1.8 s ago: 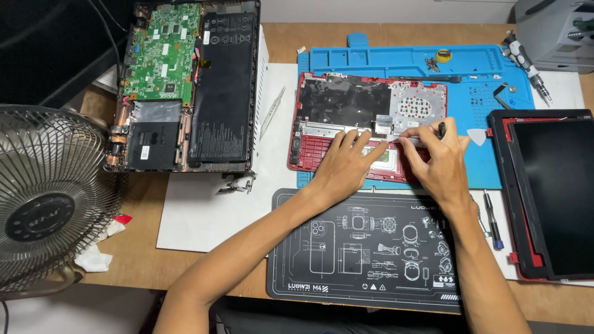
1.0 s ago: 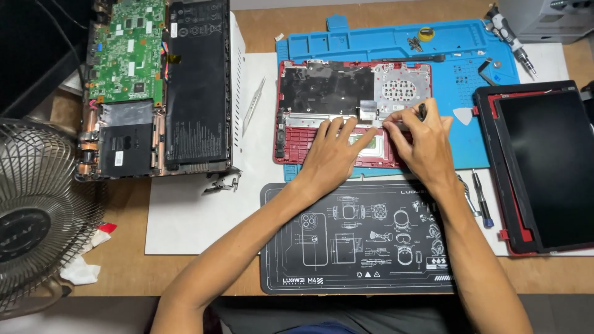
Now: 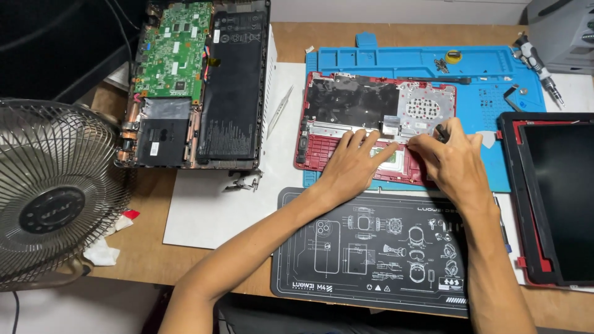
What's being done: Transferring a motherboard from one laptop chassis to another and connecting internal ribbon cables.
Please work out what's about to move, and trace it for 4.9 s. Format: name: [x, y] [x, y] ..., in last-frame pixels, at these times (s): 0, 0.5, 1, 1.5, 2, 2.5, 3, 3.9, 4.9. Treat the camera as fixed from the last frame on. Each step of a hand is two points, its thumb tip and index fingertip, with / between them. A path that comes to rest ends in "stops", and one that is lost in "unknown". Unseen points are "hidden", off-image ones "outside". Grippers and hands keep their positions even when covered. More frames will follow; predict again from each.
small black laptop speaker: [443, 133] [442, 134] [442, 134] [442, 134] [445, 133] [446, 132] [448, 134] [457, 146] [450, 150]
left hand: [363, 158]/[394, 143] [366, 160]/[394, 143] [366, 160]/[395, 143] [367, 160]/[394, 142] [387, 162]/[394, 143] [398, 164]/[402, 146] [410, 157]/[410, 152] [401, 159]/[411, 150] [405, 160]/[411, 152]
right hand: [417, 149]/[412, 143] [413, 149]/[417, 143] [412, 150]/[417, 144] [412, 151]/[417, 147] [413, 149]/[419, 146] [418, 146]/[423, 145] [417, 146]/[423, 146] [448, 147]/[456, 131] [429, 152]/[439, 131]

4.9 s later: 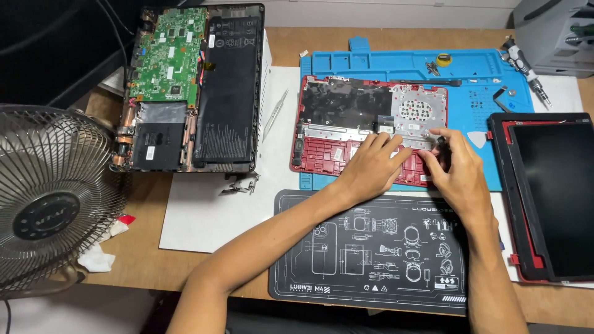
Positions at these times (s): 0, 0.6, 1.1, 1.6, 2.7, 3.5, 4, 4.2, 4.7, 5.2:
small black laptop speaker: [443, 150] [449, 150] [449, 156] [447, 155] [443, 148] [447, 151] [444, 153] [444, 163] stops
left hand: [399, 162]/[405, 153] [404, 169]/[416, 152] stops
right hand: [423, 153]/[432, 132] [437, 143]/[447, 135] [452, 146]/[452, 137] [442, 157]/[447, 133] [441, 151]/[442, 132] [437, 152]/[445, 135] [454, 145]/[448, 135] [458, 145]/[454, 135] [450, 148]/[448, 136] [452, 147]/[448, 138]

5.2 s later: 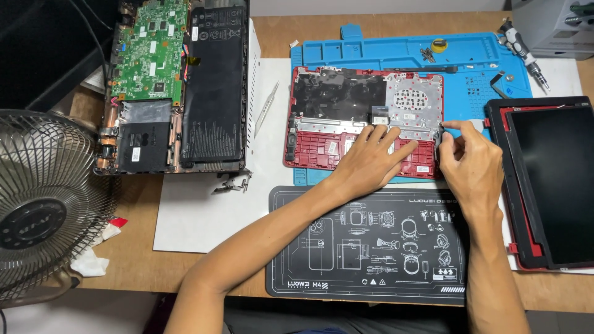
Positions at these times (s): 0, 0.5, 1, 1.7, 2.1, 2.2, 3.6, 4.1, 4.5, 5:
left hand: [402, 162]/[413, 142] [400, 163]/[413, 144] [400, 160]/[419, 143] [424, 191]/[437, 167] [424, 191]/[437, 168] [424, 191]/[436, 168] [421, 188]/[432, 170] [419, 187]/[431, 170] [416, 186]/[427, 172] [416, 186]/[425, 173]
right hand: [449, 137]/[445, 127] [468, 127]/[464, 122] [444, 138]/[446, 131] [439, 137]/[444, 134] [438, 136]/[442, 139] [439, 134]/[442, 140] [441, 129]/[444, 146] [439, 131]/[439, 138] [433, 132]/[433, 140] [431, 133]/[431, 140]

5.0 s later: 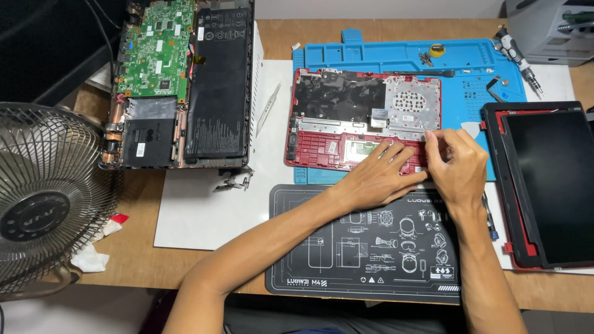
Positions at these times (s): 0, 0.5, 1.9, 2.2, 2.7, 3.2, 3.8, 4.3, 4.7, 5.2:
black L-shaped ribbon cable: [488, 88] [488, 88] [488, 88] [488, 88] [488, 88] [488, 88] [488, 88] [489, 85] [493, 79] [442, 95]
left hand: [415, 185]/[424, 173] [412, 185]/[423, 174] [409, 182]/[422, 169] [393, 178]/[402, 172] [346, 151]/[355, 138] [346, 151]/[355, 142] [356, 158]/[364, 150] [354, 161]/[362, 148] stops
right hand: [430, 134]/[430, 141] [431, 134]/[431, 141] [429, 135]/[430, 140] [427, 136]/[426, 139] [417, 140]/[417, 143] [409, 143]/[408, 141] [457, 117]/[457, 115] [484, 95]/[492, 95] [501, 87]/[501, 92] [452, 92]/[457, 94]

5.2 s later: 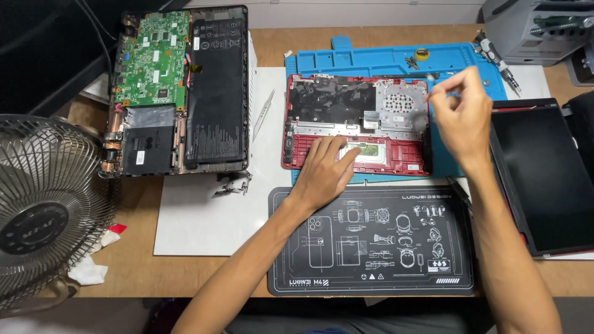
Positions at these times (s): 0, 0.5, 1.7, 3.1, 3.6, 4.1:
black L-shaped ribbon cable: [431, 96] [371, 121] [372, 117] [368, 114] stops
left hand: [349, 163]/[357, 150] [350, 161]/[356, 153] [352, 161]/[358, 150] [362, 164]/[362, 144] [363, 158]/[363, 146] [356, 162]/[358, 152]
right hand: [439, 92]/[444, 94] [388, 124]/[379, 118] [382, 129]/[385, 120] [379, 131]/[382, 119] stops

